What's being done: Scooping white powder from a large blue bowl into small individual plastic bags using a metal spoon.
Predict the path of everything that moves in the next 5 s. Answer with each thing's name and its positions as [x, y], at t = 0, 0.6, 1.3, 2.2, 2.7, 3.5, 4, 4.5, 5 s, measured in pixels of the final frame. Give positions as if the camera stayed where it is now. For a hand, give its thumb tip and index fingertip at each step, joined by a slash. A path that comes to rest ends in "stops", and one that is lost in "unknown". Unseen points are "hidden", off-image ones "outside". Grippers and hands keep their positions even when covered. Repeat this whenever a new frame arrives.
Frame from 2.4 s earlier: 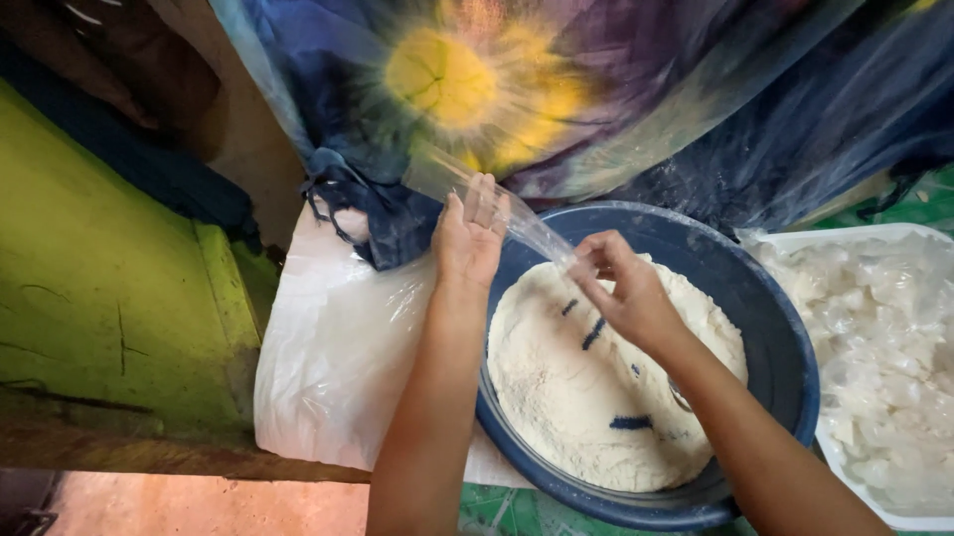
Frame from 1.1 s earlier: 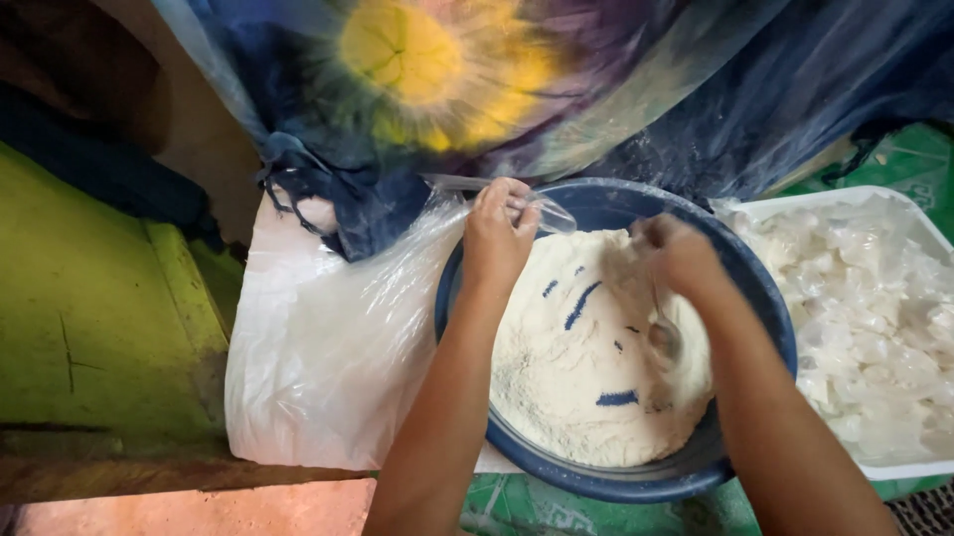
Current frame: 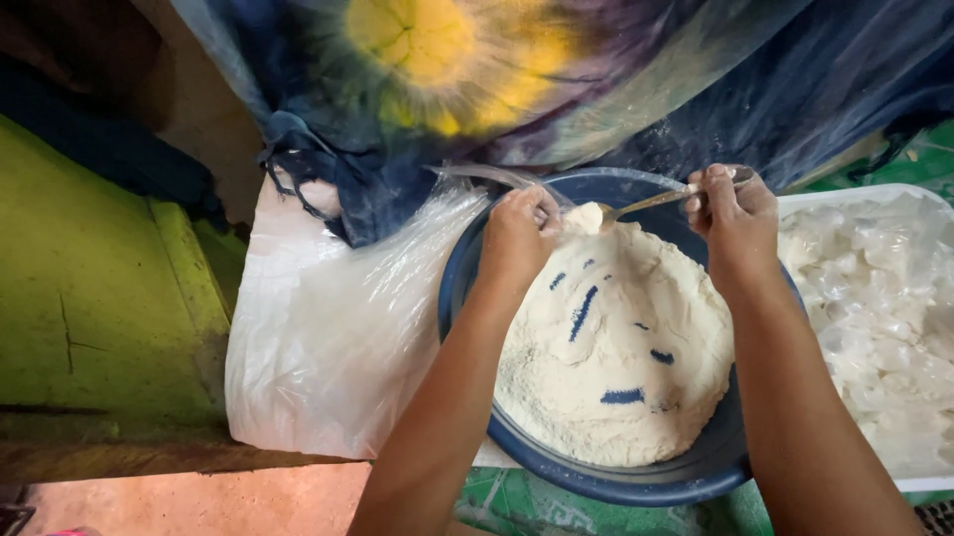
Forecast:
metal spoon: [644, 204] [647, 222] [656, 206] [636, 224] [634, 210] [665, 322] stops
small clear plastic bag: [507, 180] [525, 218] [503, 218] [473, 202] [497, 246] [626, 151] [638, 184] [644, 177] [606, 219]
left hand: [557, 218]/[551, 218] [603, 229]/[599, 223] [575, 224]/[582, 224] [549, 205]/[549, 195] [587, 203]/[588, 192] [577, 119]/[581, 95] [627, 149]/[621, 126] [666, 233]/[664, 210] [594, 243]/[588, 220]
right hand: [714, 166]/[702, 175] [660, 186]/[670, 196] [694, 186]/[687, 189] [700, 177]/[687, 192] [693, 188]/[672, 189] [691, 216]/[711, 209] [674, 193]/[689, 156] [665, 112]/[686, 113] [635, 213]/[640, 212]

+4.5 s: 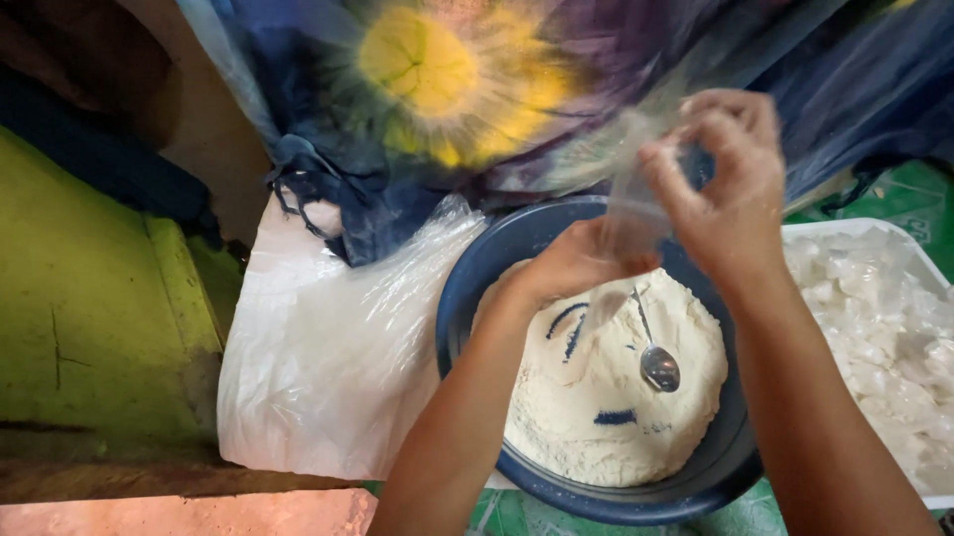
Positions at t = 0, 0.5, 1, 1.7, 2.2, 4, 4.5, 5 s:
small clear plastic bag: [632, 208] [596, 246] [613, 239] [619, 230] [646, 213] hidden hidden hidden
small clear plastic bag: hidden hidden hidden hidden hidden [444, 216] [449, 203] [597, 199]
left hand: [653, 261]/[651, 239] [585, 269]/[579, 247] [595, 215]/[611, 206] [620, 225]/[622, 207] [639, 222]/[633, 222] [437, 220]/[436, 219] [421, 221]/[421, 225] [567, 203]/[568, 201]
right hand: [652, 150]/[670, 152] [623, 241]/[628, 240] [584, 271]/[576, 278] [607, 247]/[629, 244] [646, 233]/[653, 231] unknown

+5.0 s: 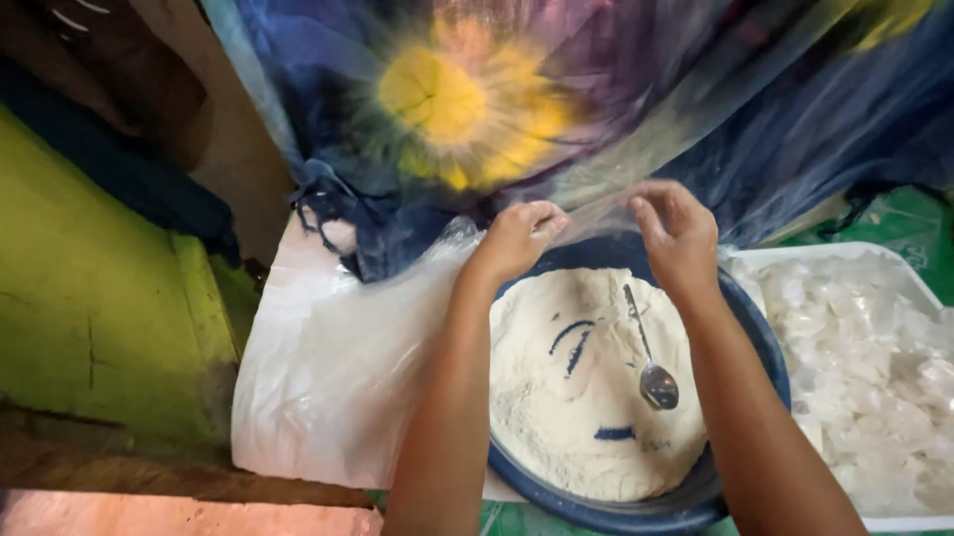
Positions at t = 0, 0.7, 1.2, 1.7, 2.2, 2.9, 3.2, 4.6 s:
metal spoon: [647, 354] [647, 354] [647, 354] [647, 354] [654, 354] [579, 286] [590, 270] [637, 231]
small clear plastic bag: [593, 217] [586, 237] [564, 241] [577, 237] [566, 237] [562, 230] [558, 235] [571, 251]
left hand: [565, 221]/[567, 220] [587, 211]/[560, 223] [567, 246]/[571, 236] [559, 229]/[562, 224] [553, 223]/[553, 223] [553, 215]/[549, 215] [550, 220]/[543, 213] [561, 242]/[571, 241]
right hand: [630, 203]/[629, 193] [600, 229]/[593, 245] [587, 245]/[589, 259] [588, 252]/[594, 267] [630, 296]/[642, 281] [605, 256]/[608, 270] [624, 240]/[616, 256] [681, 199]/[673, 214]

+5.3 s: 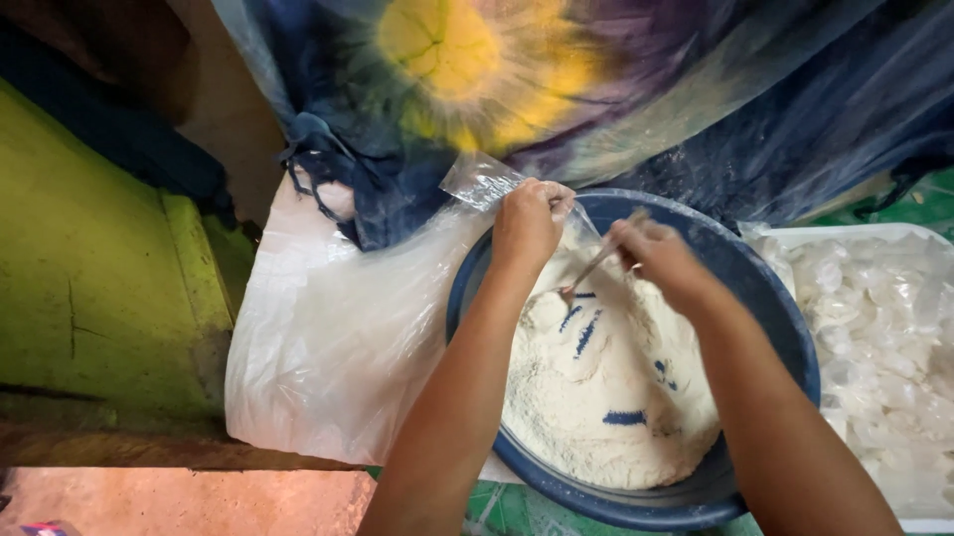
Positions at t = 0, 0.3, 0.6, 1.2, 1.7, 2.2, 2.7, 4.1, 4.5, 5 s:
metal spoon: [596, 261] [658, 212] [651, 201] [682, 240] [646, 331] stops
small clear plastic bag: [499, 188] [503, 180] [577, 227] [585, 223] [616, 223] [641, 224] [597, 240] [601, 242] [599, 231] [606, 203]
left hand: [567, 202]/[572, 201] [567, 215]/[576, 206] [578, 218]/[585, 214] [571, 200]/[579, 186] [622, 203]/[628, 178] [660, 286]/[657, 272] [598, 251]/[603, 243] [610, 236]/[613, 234] [598, 215]/[605, 203] [606, 202]/[612, 189]
right hand: [613, 225]/[617, 249] [709, 176]/[685, 196] [687, 178]/[668, 190] [719, 178]/[709, 203] [627, 225]/[633, 204] [666, 179]/[671, 179] [620, 259]/[617, 232] [608, 233]/[608, 221] [606, 210]/[620, 209] [606, 216]/[617, 217]

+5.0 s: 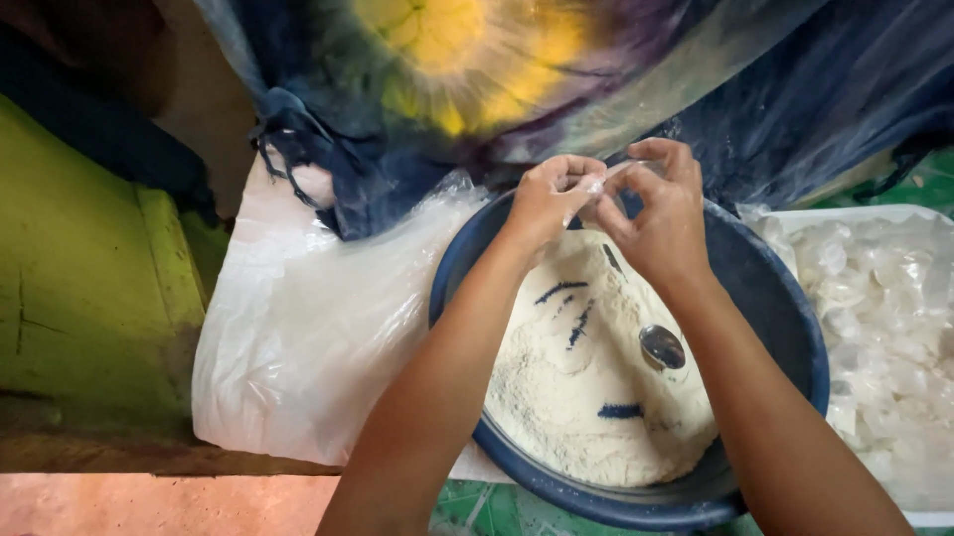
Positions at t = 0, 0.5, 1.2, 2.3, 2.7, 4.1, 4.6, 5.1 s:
small clear plastic bag: [599, 185] [600, 190] [625, 187] [661, 171] hidden [896, 240] stops
small clear plastic bag: hidden hidden hidden hidden hidden [599, 190] [598, 209] [498, 206]
left hand: [599, 184]/[606, 171] [596, 185]/[599, 165] [624, 189]/[619, 161] [558, 164]/[552, 154] [464, 192]/[463, 183] [597, 180]/[596, 175] [597, 212]/[596, 211] [571, 216]/[580, 214]
right hand: [600, 196]/[612, 196] [590, 205]/[608, 194] [629, 187]/[639, 184] [709, 147]/[711, 151] [864, 139]/[874, 121] [639, 183]/[638, 163] [600, 209]/[605, 193] [619, 252]/[609, 238]

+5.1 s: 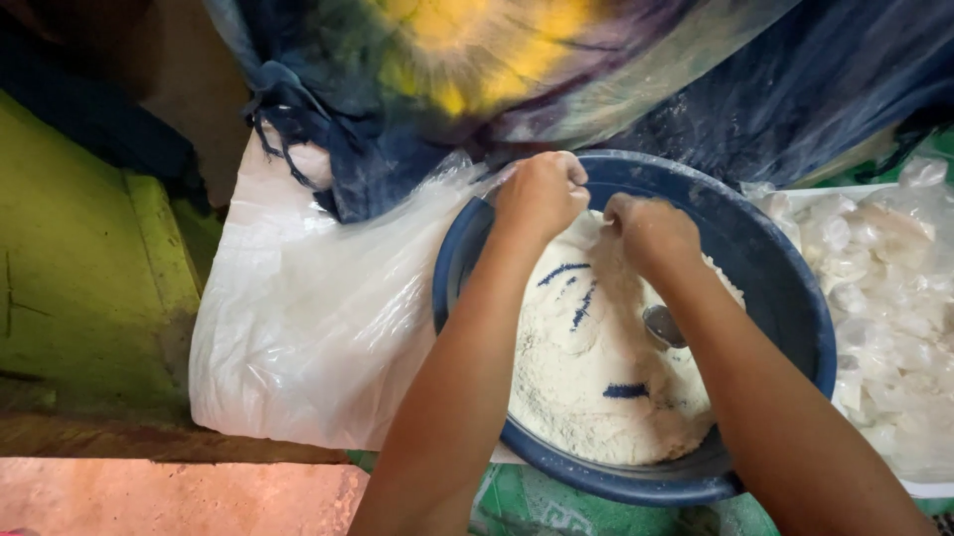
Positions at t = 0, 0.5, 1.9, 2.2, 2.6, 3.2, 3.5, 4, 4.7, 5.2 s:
metal spoon: [653, 310] [653, 310] [678, 230] [604, 261] [669, 171] [634, 177] [619, 193] [647, 200] [640, 187] [672, 148]
small clear plastic bag: [499, 182] [520, 184] [569, 190] [571, 209] [559, 210] [507, 198] [571, 228] [574, 197] [576, 190] [581, 196]
left hand: [574, 191]/[583, 189] [595, 219]/[592, 193] [553, 176]/[560, 183] [568, 190]/[567, 195] [556, 191]/[566, 196] [584, 192]/[589, 199] [571, 190]/[581, 197] [542, 169]/[553, 174] [557, 169]/[560, 175] [562, 171]/[567, 180]
right hand: [622, 229]/[611, 215] [601, 207]/[603, 192] [700, 151]/[689, 176] [617, 195]/[619, 220] [740, 113]/[717, 136] [671, 128]/[660, 142] [637, 138]/[642, 146] [710, 116]/[689, 137] [701, 133]/[684, 149] [775, 96]/[744, 111]

